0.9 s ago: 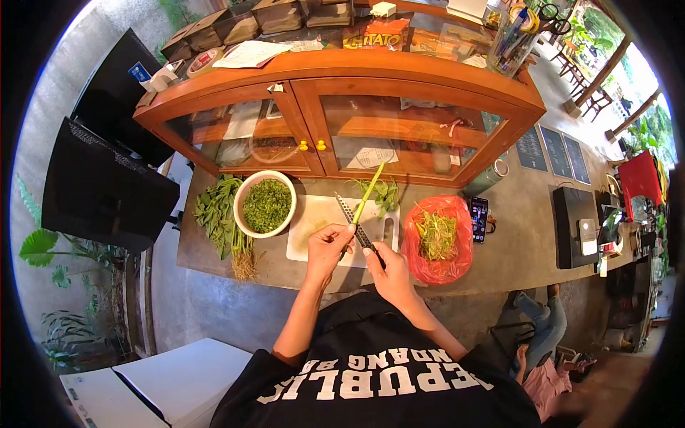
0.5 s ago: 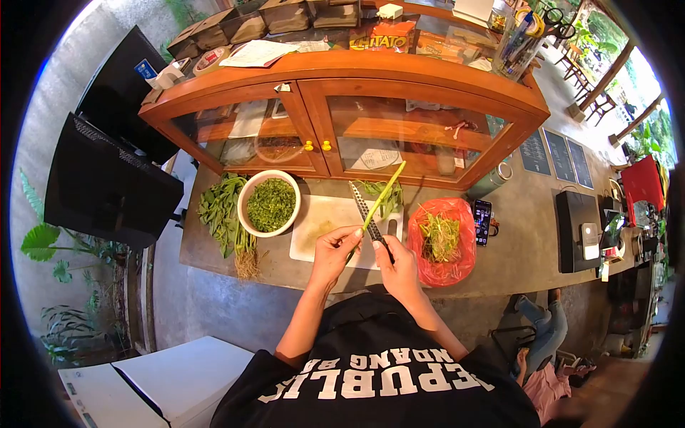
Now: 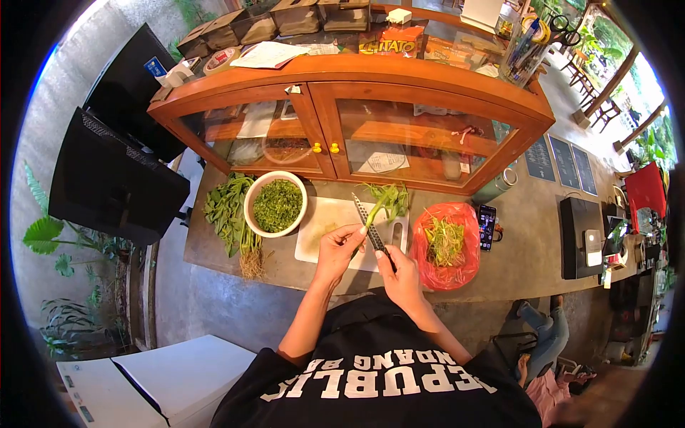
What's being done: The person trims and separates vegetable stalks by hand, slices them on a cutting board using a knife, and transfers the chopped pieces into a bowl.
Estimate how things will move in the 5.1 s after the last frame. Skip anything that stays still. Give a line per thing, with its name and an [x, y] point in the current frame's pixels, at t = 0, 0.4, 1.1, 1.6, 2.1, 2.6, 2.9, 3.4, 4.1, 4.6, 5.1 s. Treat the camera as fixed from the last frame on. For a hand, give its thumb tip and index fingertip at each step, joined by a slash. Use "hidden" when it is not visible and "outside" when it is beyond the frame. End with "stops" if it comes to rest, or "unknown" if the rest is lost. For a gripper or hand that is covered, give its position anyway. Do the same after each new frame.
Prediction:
left hand: [364, 228]/[367, 227] [363, 233]/[369, 229] [362, 228]/[366, 226] [366, 237]/[370, 235] [361, 230]/[365, 232] [363, 237]/[366, 232] [359, 231]/[362, 227] [358, 231]/[361, 224] [360, 230]/[361, 225] [359, 230]/[360, 222] [356, 228]/[354, 217]

